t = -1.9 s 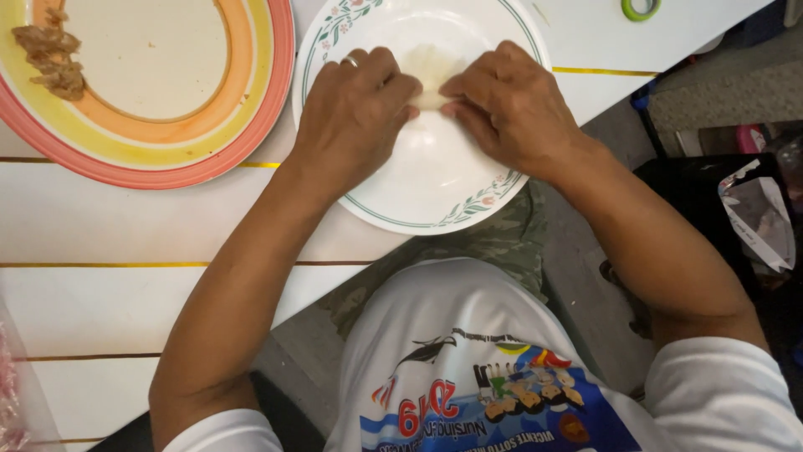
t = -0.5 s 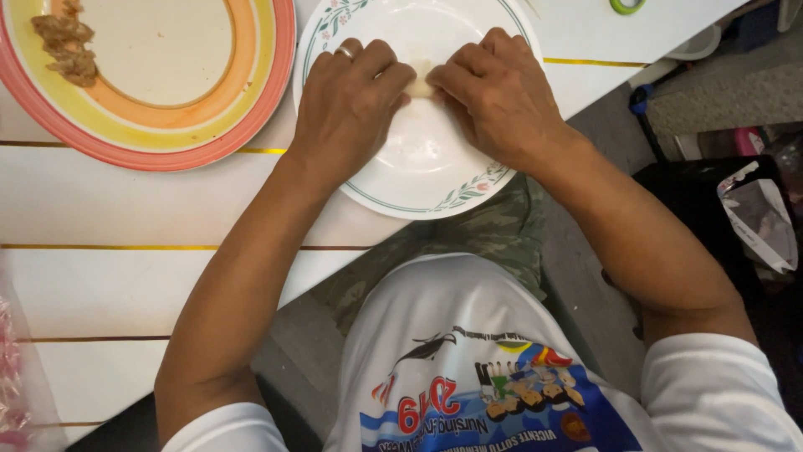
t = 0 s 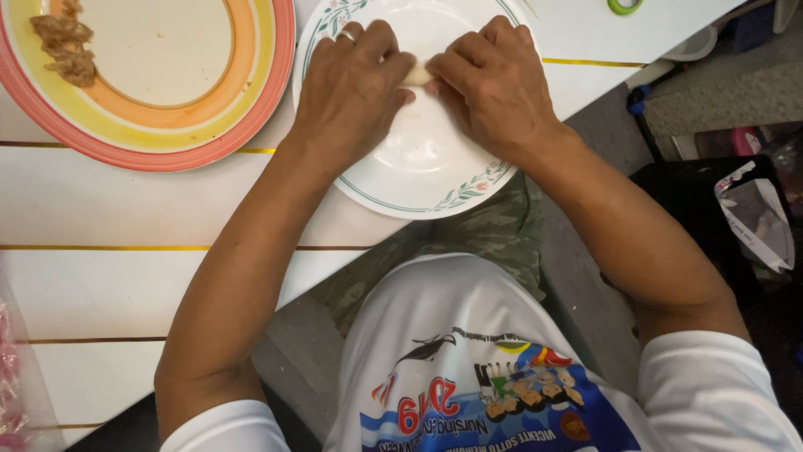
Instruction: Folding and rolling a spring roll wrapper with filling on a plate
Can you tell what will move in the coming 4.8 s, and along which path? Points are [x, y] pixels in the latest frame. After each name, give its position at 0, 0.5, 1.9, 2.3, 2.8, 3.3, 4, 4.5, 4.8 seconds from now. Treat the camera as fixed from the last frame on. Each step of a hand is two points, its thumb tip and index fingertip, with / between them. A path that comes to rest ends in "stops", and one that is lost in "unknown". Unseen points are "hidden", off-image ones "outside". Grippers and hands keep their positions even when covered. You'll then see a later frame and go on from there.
pale spring roll: [418, 75] [417, 69] [431, 141] [422, 132] [429, 164] [410, 136] [418, 150] [416, 152] [422, 151]
left hand: [408, 92]/[396, 72] [403, 65]/[399, 58] [435, 150]/[443, 124] [421, 140]/[418, 120] [433, 184]/[444, 141] [428, 159]/[422, 135] [438, 168]/[422, 154] [436, 166]/[428, 146] [437, 168]/[427, 149]
right hand: [426, 75]/[438, 68] [410, 80]/[426, 51] [441, 141]/[430, 148] [426, 156]/[428, 121] [444, 172]/[420, 157] [433, 147]/[433, 125] [435, 158]/[437, 143] [433, 149]/[429, 145] [446, 152]/[452, 136]

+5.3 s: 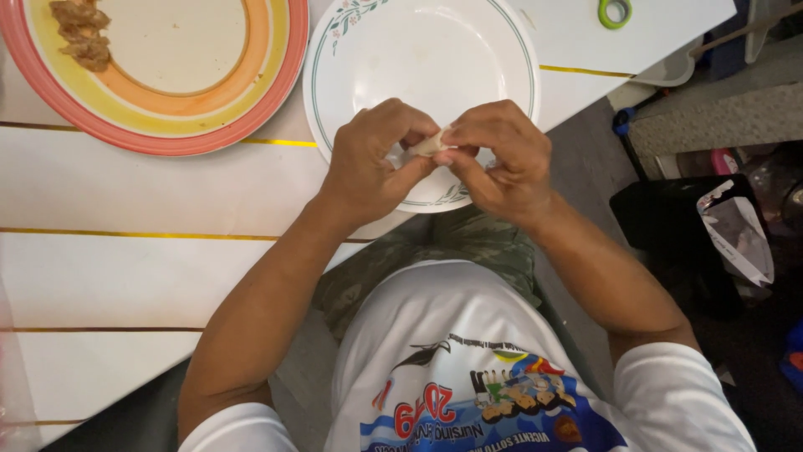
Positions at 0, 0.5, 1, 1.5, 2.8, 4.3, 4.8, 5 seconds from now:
pale spring roll: [428, 146] [431, 147] [437, 155] [437, 160] [436, 144] [416, 221] [410, 226] [424, 173]
left hand: [444, 153]/[437, 140] [444, 153]/[441, 142] [453, 165]/[448, 148] [453, 170]/[454, 154] [446, 165]/[439, 142] [436, 238]/[439, 223] [425, 247]/[431, 228] [437, 194]/[434, 170]
right hand: [439, 148]/[444, 137] [445, 154]/[447, 145] [469, 142]/[462, 136] [463, 162]/[463, 151] [460, 160]/[467, 128] [453, 219]/[451, 215] [445, 231]/[443, 229] [461, 193]/[465, 160]

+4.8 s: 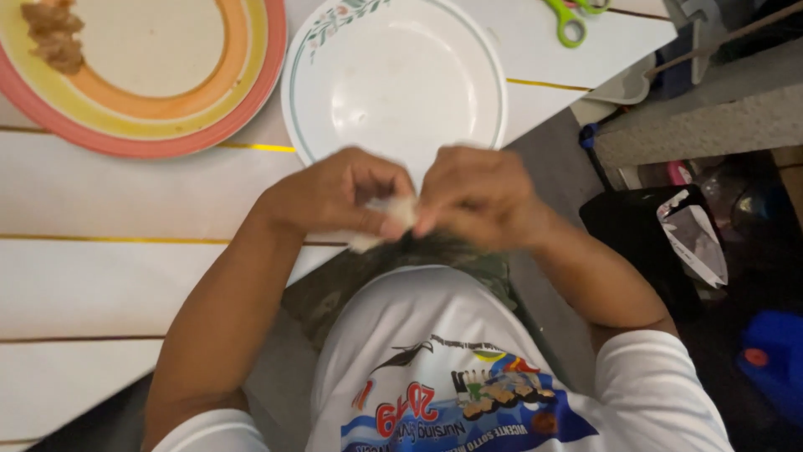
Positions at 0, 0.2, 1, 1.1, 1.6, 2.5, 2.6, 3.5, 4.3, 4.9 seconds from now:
pale spring roll: [386, 221] [399, 171] [407, 154] [412, 156] [407, 145] [395, 133] [394, 131] [390, 122] [375, 113] [378, 113]
left hand: [401, 242]/[407, 223] [412, 192]/[409, 170] [419, 160]/[419, 141] [433, 176]/[424, 141] [411, 149]/[406, 122] [405, 138]/[377, 119] [405, 138]/[376, 117] [402, 129]/[378, 110] [401, 127]/[380, 106] [386, 118]/[368, 89]
right hand: [419, 224]/[417, 222] [434, 189]/[437, 158] [425, 152]/[442, 133] [430, 146]/[445, 119] [422, 128]/[435, 89] [419, 133]/[412, 126] [422, 127]/[412, 114] [445, 107]/[432, 105] [408, 136]/[407, 122] outside

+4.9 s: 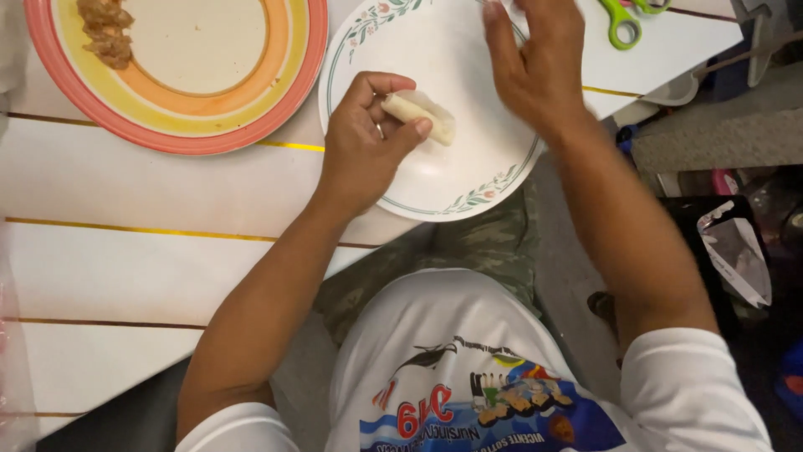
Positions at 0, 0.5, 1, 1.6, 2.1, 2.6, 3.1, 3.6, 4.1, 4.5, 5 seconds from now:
pale spring roll: [418, 118] [419, 117] [419, 118] [427, 130] [431, 132] [423, 117] [421, 117] [427, 121] [428, 124] [428, 122] [434, 125]
left hand: [426, 123]/[410, 92] [422, 122]/[409, 74] [426, 124]/[409, 76] [435, 138]/[426, 89] [439, 139]/[432, 96] [431, 126]/[417, 80] [434, 131]/[420, 85] [438, 132]/[421, 87] [437, 135]/[419, 86] [437, 131]/[418, 94] [440, 135]/[423, 108]

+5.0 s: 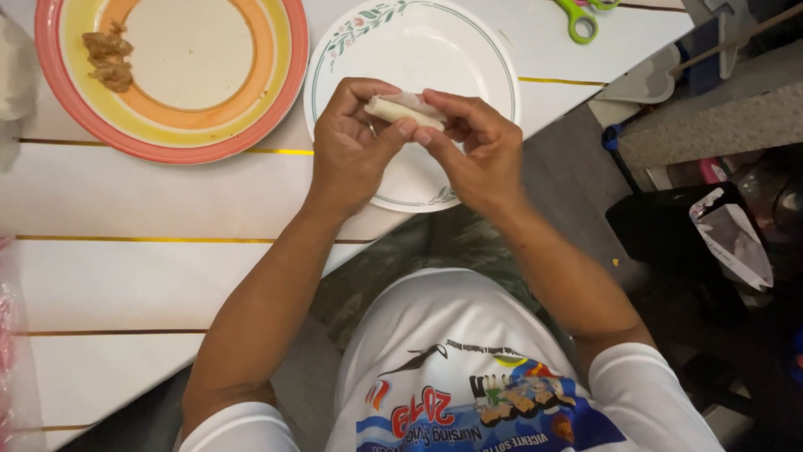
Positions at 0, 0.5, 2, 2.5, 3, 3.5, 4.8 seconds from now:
pale spring roll: [405, 113] [405, 128] [435, 148] [437, 152] [448, 155] [444, 159] [444, 168]
left hand: [411, 120]/[393, 97] [428, 138]/[416, 118] [438, 156]/[436, 136] [444, 162]/[454, 137] [445, 160]/[456, 149] [446, 167]/[456, 155] [452, 177]/[459, 156]
right hand: [419, 131]/[428, 95] [429, 138]/[432, 130] [449, 156]/[470, 137] [450, 161]/[455, 149] [455, 161]/[459, 136] [455, 161]/[459, 149] [465, 162]/[470, 147]

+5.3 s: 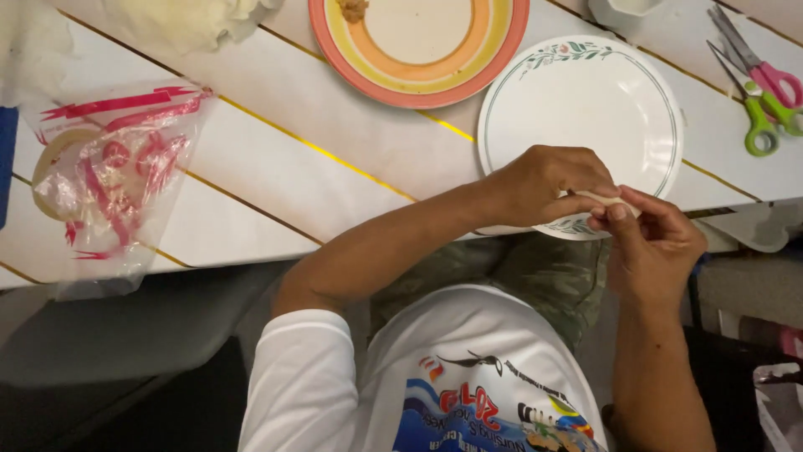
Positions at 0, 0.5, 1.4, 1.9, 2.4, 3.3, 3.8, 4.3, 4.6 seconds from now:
left hand: [602, 206]/[620, 193] [611, 210]/[625, 199] [615, 204]/[640, 165] [613, 200]/[629, 189] [610, 201]/[630, 182] [611, 193]/[629, 182] [607, 195]/[629, 177] [611, 199]/[630, 178] [613, 197]/[627, 185]
right hand: [615, 205]/[622, 191] [609, 209]/[622, 199] [612, 200]/[619, 185] [609, 199]/[616, 182] [609, 200]/[613, 189] [597, 203]/[615, 183] [603, 199]/[613, 184] stops

